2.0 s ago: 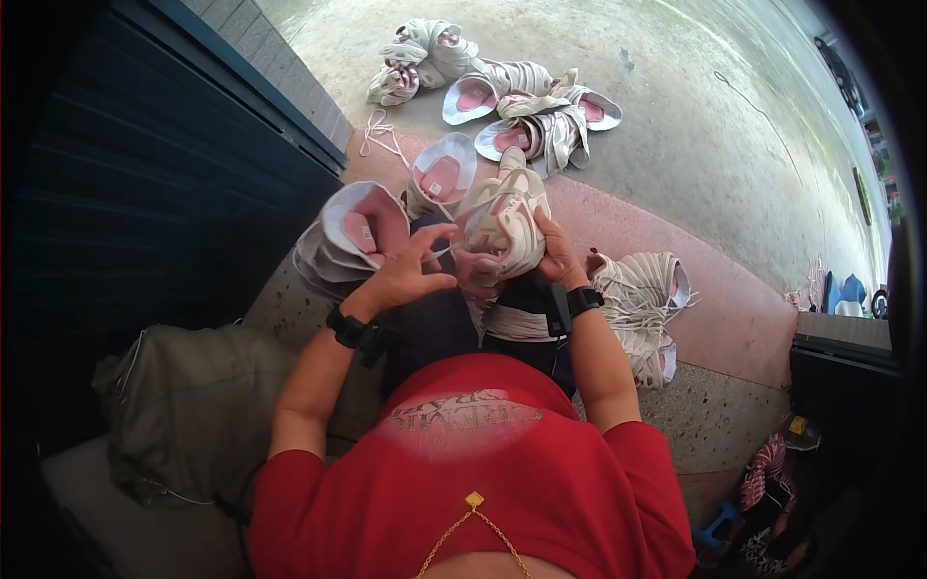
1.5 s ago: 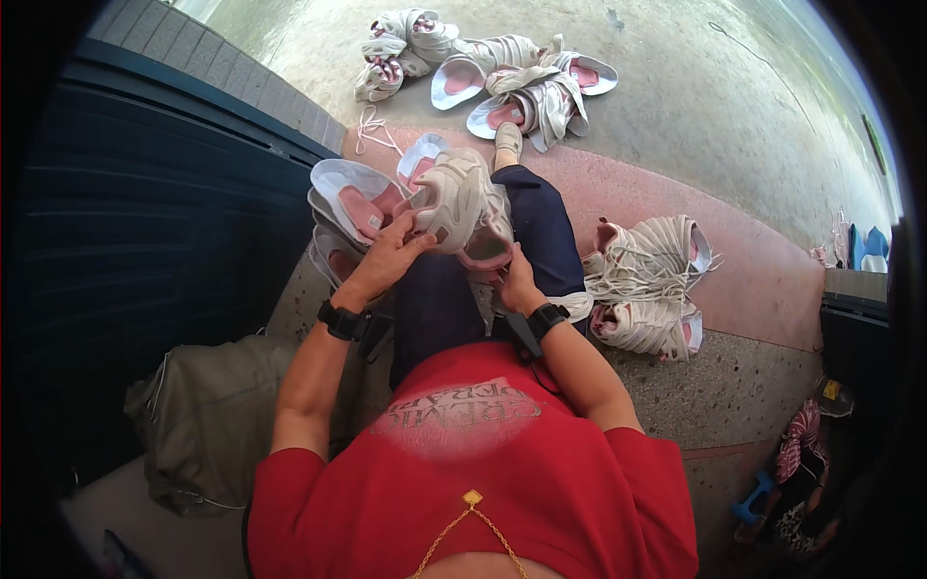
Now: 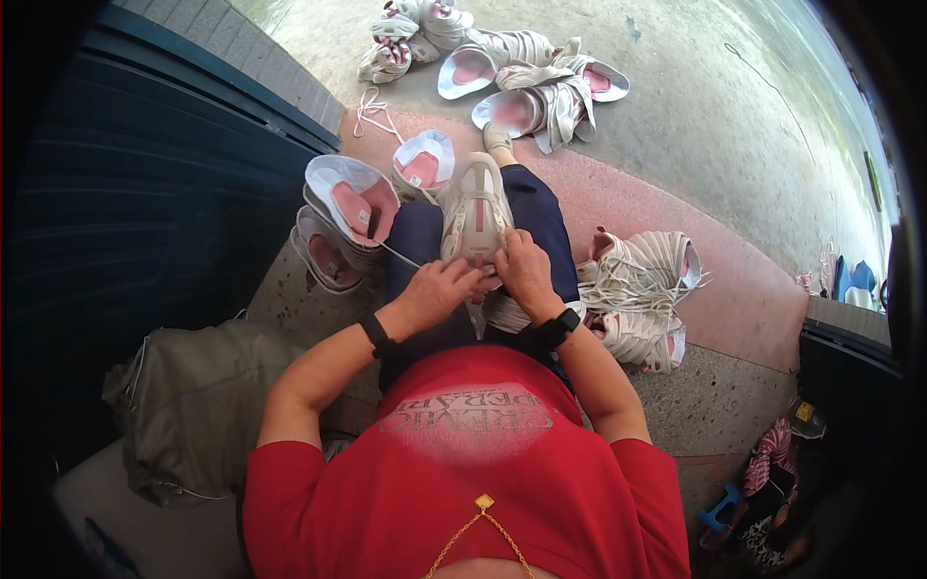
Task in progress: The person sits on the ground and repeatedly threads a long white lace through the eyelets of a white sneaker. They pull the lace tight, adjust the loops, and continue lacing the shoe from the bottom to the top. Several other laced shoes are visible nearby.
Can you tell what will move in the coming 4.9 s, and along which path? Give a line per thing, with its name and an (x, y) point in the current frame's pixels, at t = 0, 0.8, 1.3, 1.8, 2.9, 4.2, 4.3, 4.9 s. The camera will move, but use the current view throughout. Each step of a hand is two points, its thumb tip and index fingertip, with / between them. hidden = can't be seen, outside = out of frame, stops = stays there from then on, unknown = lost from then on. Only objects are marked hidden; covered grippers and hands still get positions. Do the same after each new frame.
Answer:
white sneaker upper with pink lining: (475, 217) (480, 227) (487, 229) (482, 232) stops
long white shoelace: hidden hidden hidden hidden (498, 254) (482, 207) stops
left hand: (467, 291)/(481, 270) (464, 246)/(456, 236) (493, 271)/(490, 267) (517, 301)/(518, 296) (427, 233)/(432, 237) (466, 215)/(474, 196) stops
right hand: (501, 248)/(506, 232) (499, 259)/(504, 243) (560, 296)/(559, 291) (547, 313)/(542, 307) (588, 265)/(585, 257) (490, 213)/(492, 216) stops

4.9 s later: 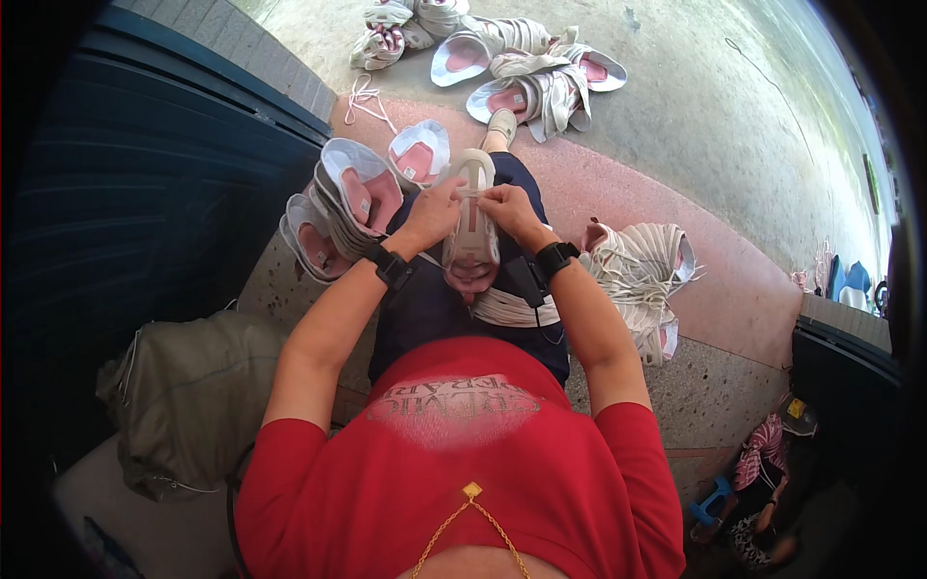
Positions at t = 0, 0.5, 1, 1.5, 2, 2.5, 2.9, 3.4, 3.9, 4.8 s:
long white shoelace: (472, 197) (470, 197) (484, 199) (496, 207) (494, 208) (474, 242) (493, 421) (472, 203) (486, 198) (489, 193)
left hand: (455, 201)/(462, 179) (460, 194)/(473, 168) (457, 195)/(474, 167) (146, 222)/(148, 211) (449, 202)/(444, 189) (58, 213)/(60, 218) unknown
right hand: (478, 204)/(477, 205) (471, 200)/(473, 195) (495, 201)/(499, 190) (672, 254)/(664, 247) (603, 246)/(595, 240) (760, 270)/(754, 257) (861, 344)/(866, 334) (532, 222)/(532, 224) (502, 205)/(500, 201) (491, 207)/(501, 201)

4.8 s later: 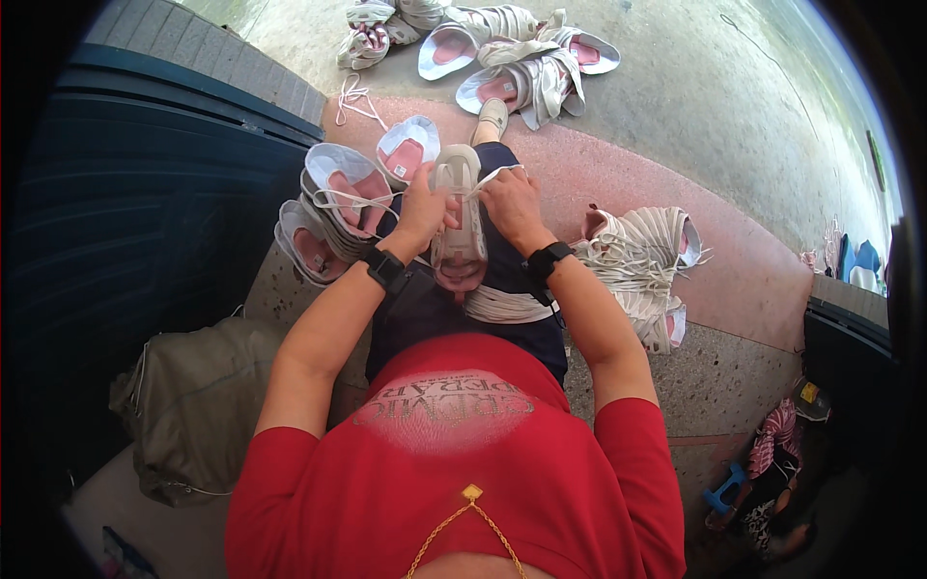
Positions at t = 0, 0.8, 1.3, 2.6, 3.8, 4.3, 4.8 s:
long white shoelace: (475, 187) (481, 178) (481, 179) (438, 190) (451, 192) stops
left hand: (446, 189)/(448, 178) (476, 205)/(465, 202) (473, 199)/(464, 193) (433, 207)/(435, 212) (443, 208)/(443, 198) stops
right hand: (479, 201)/(488, 194) (482, 211)/(480, 203) (484, 212)/(479, 202) (452, 196)/(465, 194) (444, 203)/(458, 210) (454, 209)/(459, 210) (457, 213)/(460, 209)

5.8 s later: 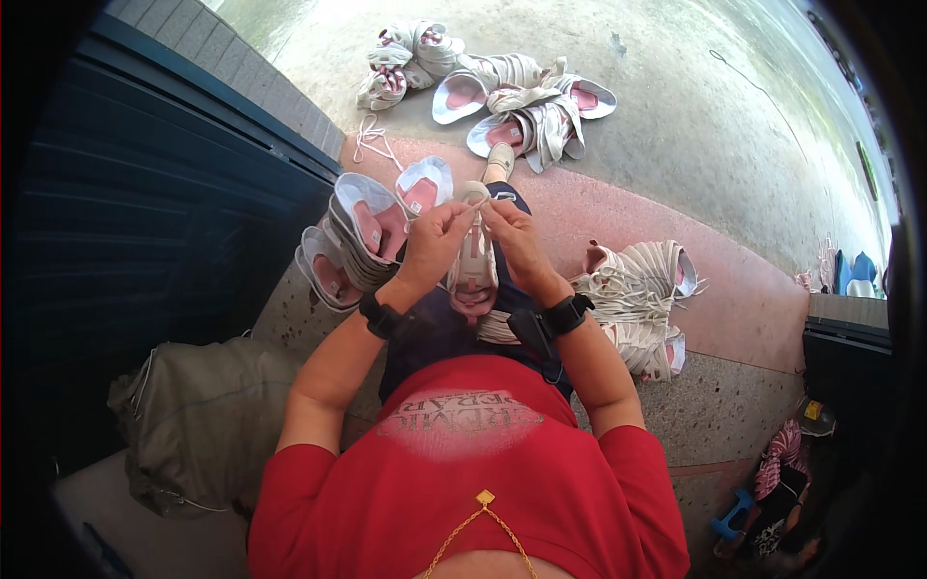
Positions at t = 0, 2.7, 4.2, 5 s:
long white shoelace: (477, 210) (530, 215) (485, 234) (519, 220)
right hand: (484, 206)/(469, 208) (844, 92)/(816, 73) (500, 234)/(496, 229) unknown

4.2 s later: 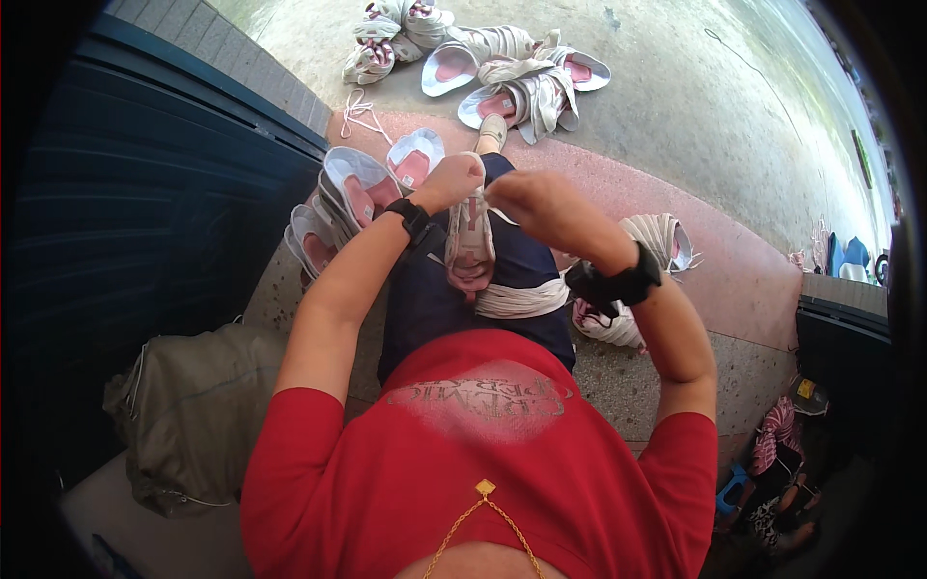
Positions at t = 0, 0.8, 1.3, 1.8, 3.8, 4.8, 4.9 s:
long white shoelace: (487, 204) (529, 188) (582, 170) (470, 209) (470, 203) (521, 213) (530, 214)
left hand: (479, 182)/(474, 181) (479, 185)/(479, 176) (258, 19)/(267, 43) (231, 201)/(238, 198) (451, 213)/(451, 201) (492, 188)/(493, 167) (476, 191)/(478, 177)

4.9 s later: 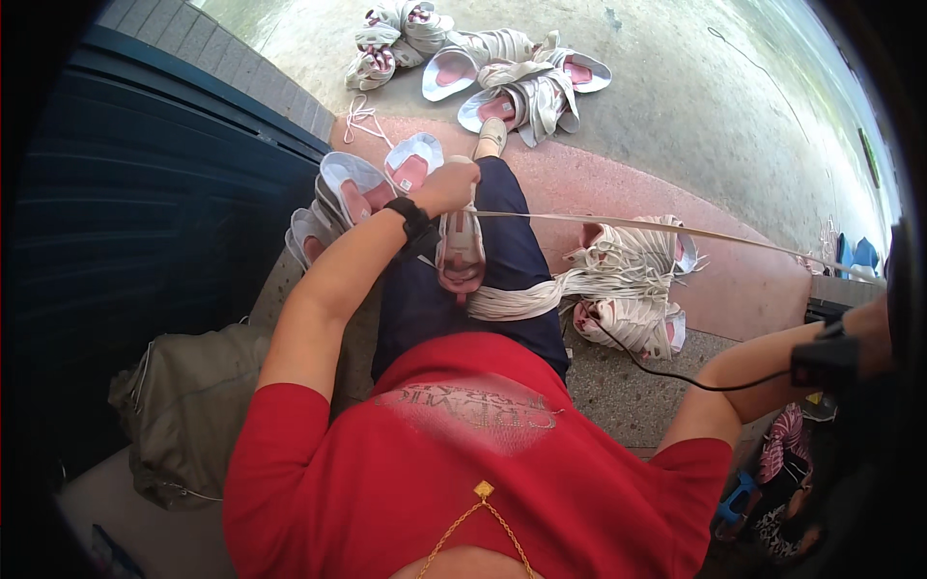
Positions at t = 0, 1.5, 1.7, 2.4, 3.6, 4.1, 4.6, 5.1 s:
long white shoelace: (507, 214) (511, 217) (471, 207) (463, 210) (460, 209) (468, 212) (472, 204) hidden
left hand: (469, 194)/(471, 180) (479, 209)/(481, 203) (390, 123)/(399, 135) (423, 195)/(429, 206) (446, 226)/(439, 219) (455, 197)/(454, 185) (481, 189)/(479, 166) (457, 184)/(457, 169)

